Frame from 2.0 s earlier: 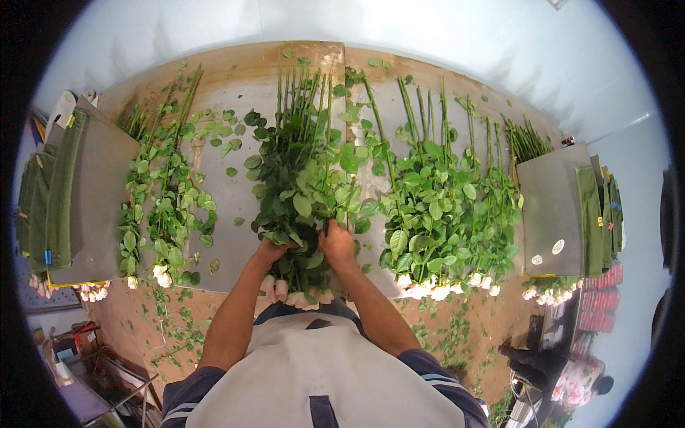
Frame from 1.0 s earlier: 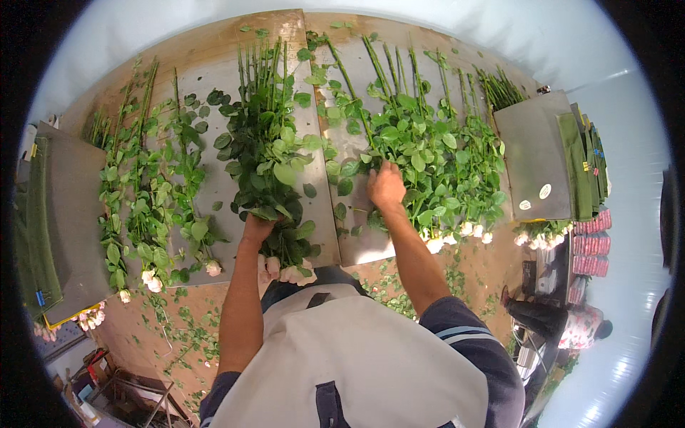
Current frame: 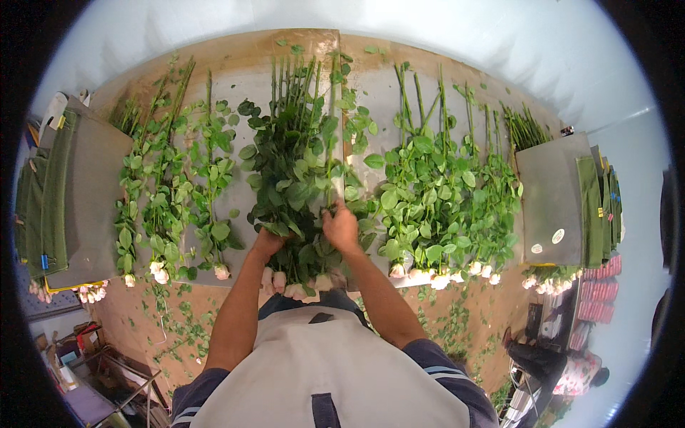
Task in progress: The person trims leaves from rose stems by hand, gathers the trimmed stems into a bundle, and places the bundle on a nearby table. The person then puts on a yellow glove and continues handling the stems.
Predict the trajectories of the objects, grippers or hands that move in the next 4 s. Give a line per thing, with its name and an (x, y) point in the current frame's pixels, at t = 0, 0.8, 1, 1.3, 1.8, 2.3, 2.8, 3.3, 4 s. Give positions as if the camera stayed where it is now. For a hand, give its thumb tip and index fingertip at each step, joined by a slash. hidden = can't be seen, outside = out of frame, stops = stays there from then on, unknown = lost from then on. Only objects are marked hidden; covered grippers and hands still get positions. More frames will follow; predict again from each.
single pale pink rose: (334, 177) (312, 186) (309, 185) hidden hidden hidden hidden hidden hidden
single pale pink rose: (407, 182) (407, 182) (407, 182) (403, 184) (380, 187) (325, 177) (312, 180) hidden hidden
single pale pink rose: hidden hidden hidden hidden hidden (409, 178) (409, 178) (406, 182) (335, 176)
right hand: (326, 212)/(335, 206) (311, 216)/(316, 214) (305, 217)/(309, 219) (368, 203)/(391, 200) (373, 203)/(384, 202) (327, 208)/(330, 200) (308, 210)/(316, 199) (397, 205)/(408, 202) (335, 214)/(339, 208)

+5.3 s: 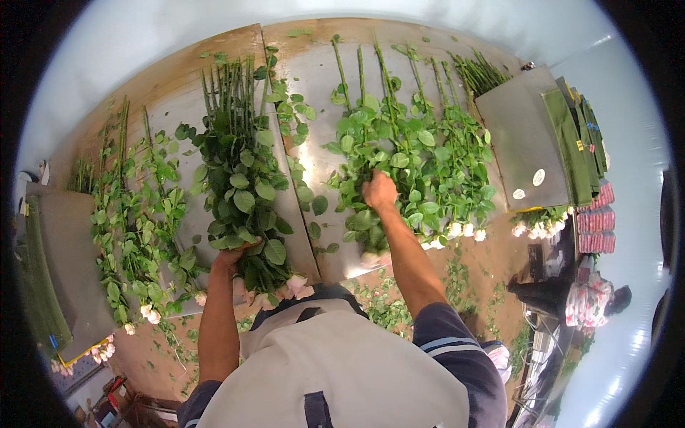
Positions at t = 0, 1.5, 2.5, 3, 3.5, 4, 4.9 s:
single pale pink rose: (359, 160) (284, 172) (265, 182) hidden hidden hidden hidden
single pale pink rose: (375, 160) (375, 160) (375, 160) (329, 178) (287, 166) (284, 166) (289, 158)
left hand: (258, 237)/(252, 228) (267, 244)/(258, 230) (260, 237)/(256, 231) (257, 239)/(249, 232) (248, 248)/(238, 239) (252, 239)/(251, 234) unknown
right hand: (364, 184)/(375, 176) (278, 201)/(282, 200) (273, 214)/(275, 213) (331, 186)/(340, 178) (285, 192)/(293, 186) (286, 195)/(294, 185) (295, 193)/(299, 190)

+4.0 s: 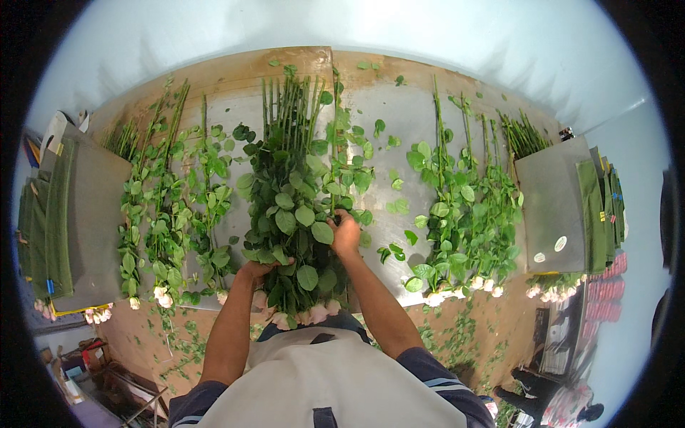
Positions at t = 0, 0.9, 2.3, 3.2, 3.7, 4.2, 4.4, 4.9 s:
single pale pink rose: (335, 193) (340, 185) (182, 204) (182, 204) (182, 204) hidden hidden hidden
single pale pink rose: (441, 187) (441, 187) (443, 193) (339, 195) (336, 181) (174, 209) (182, 208) (182, 208)
right hand: (328, 219)/(337, 212) (337, 219)/(341, 218) (437, 225)/(447, 220) (335, 220)/(338, 218) (334, 204)/(332, 205) (164, 215)/(179, 203) (255, 201)/(259, 190) (441, 232)/(449, 233)

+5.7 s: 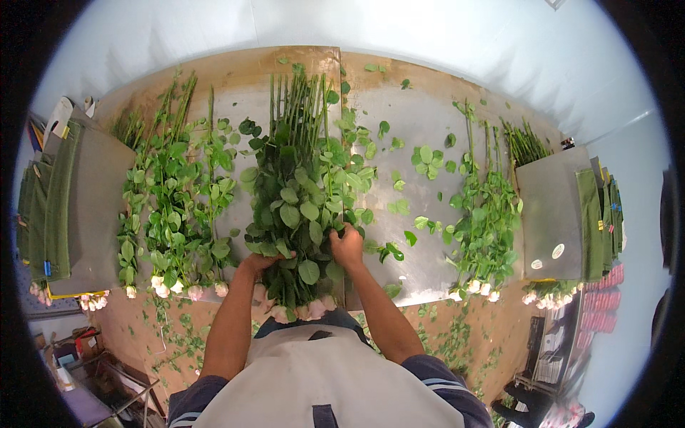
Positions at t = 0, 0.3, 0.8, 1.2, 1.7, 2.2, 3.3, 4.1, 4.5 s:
large bunch of pale pink roses: (291, 198) (293, 198) (283, 194) (270, 194) (282, 196) (288, 201) (289, 198) (296, 195) (290, 193)
single pale pink rose: (473, 198) (473, 198) (473, 198) (473, 198) (414, 187) (404, 199) (342, 188) (350, 167) (190, 202)
single pale pink rose: (487, 203) (487, 203) (487, 203) (483, 212) (423, 188) (412, 190) stops
small bunch of pale pink roses: (499, 209) (499, 209) (499, 209) (496, 216) (431, 184) (424, 191) stops
left hand: (296, 254)/(292, 240) (292, 258)/(281, 249) (262, 248)/(263, 249) (259, 271)/(246, 252) (276, 259)/(266, 253) (289, 253)/(280, 247) (287, 252)/(279, 248) (296, 252)/(287, 248) (295, 254)/(290, 243)
right hand: (333, 232)/(339, 227) (322, 235)/(326, 225) (337, 221)/(346, 211) (494, 226)/(509, 237) (411, 219)/(433, 199) (403, 224)/(410, 220) (340, 227)/(343, 222) (340, 187)/(343, 181) (194, 195)/(201, 188)

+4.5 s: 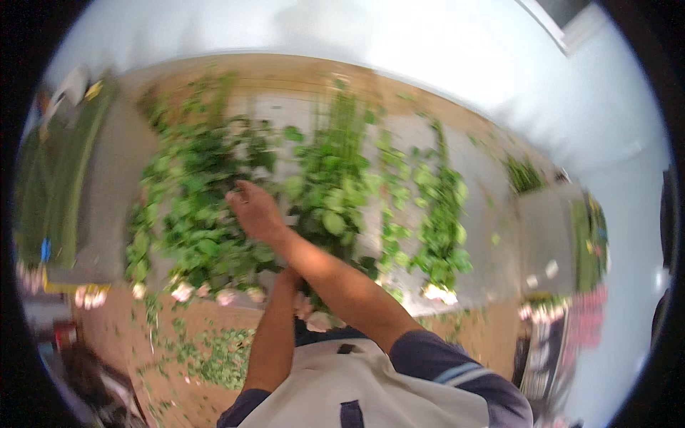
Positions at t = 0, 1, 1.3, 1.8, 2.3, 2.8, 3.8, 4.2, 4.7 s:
large bunch of pale pink roses: (330, 203) (318, 210) (321, 209) (326, 206) (307, 209) (305, 213) (332, 203) (389, 180) (557, 338)
single pale pink rose: (439, 212) (377, 208) (359, 212) (359, 214) hidden hidden hidden hidden hidden
small bunch of pale pink roses: (447, 212) (447, 212) (447, 212) (447, 212) (449, 222) (416, 228) (358, 200) hidden hidden
left hand: (334, 263)/(321, 252) (325, 262)/(306, 257) (325, 264)/(308, 259) (329, 265)/(323, 256) (298, 263)/(287, 255) (296, 259)/(285, 249) (336, 269)/(332, 246) (366, 265)/(365, 249) (505, 378)/(523, 362)
right hand: (240, 191)/(243, 186) (370, 239)/(373, 236) (361, 245)/(365, 235) (357, 248)/(357, 240) (444, 235)/(454, 235) (412, 239)/(415, 236) (341, 226)/(338, 236) (390, 252)/(396, 229) (525, 362)/(521, 361)

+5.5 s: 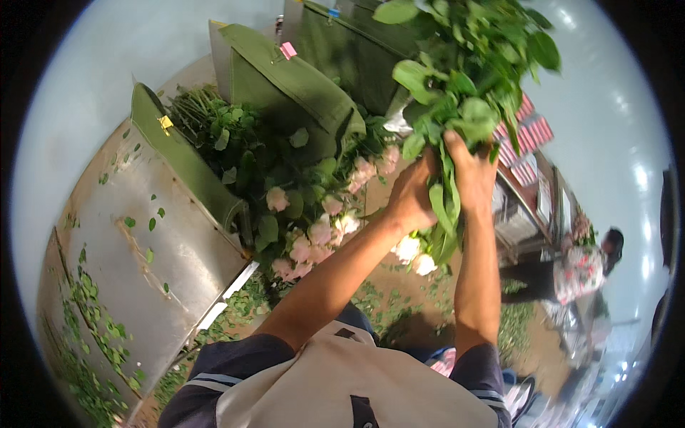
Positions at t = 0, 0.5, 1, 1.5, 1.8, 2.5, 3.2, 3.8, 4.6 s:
large bunch of pale pink roses: (466, 86) (326, 104) (367, 114) hidden hidden hidden hidden hidden hidden
left hand: (453, 196)/(441, 148) (387, 161)/(370, 139) (275, 174)/(268, 172) outside/(357, 401) unknown
right hand: (447, 136)/(458, 124) (320, 127)/(333, 111) (378, 86)/(379, 75) (296, 267)/(289, 258) (199, 388)/(195, 390) (101, 380)/(105, 380) unknown

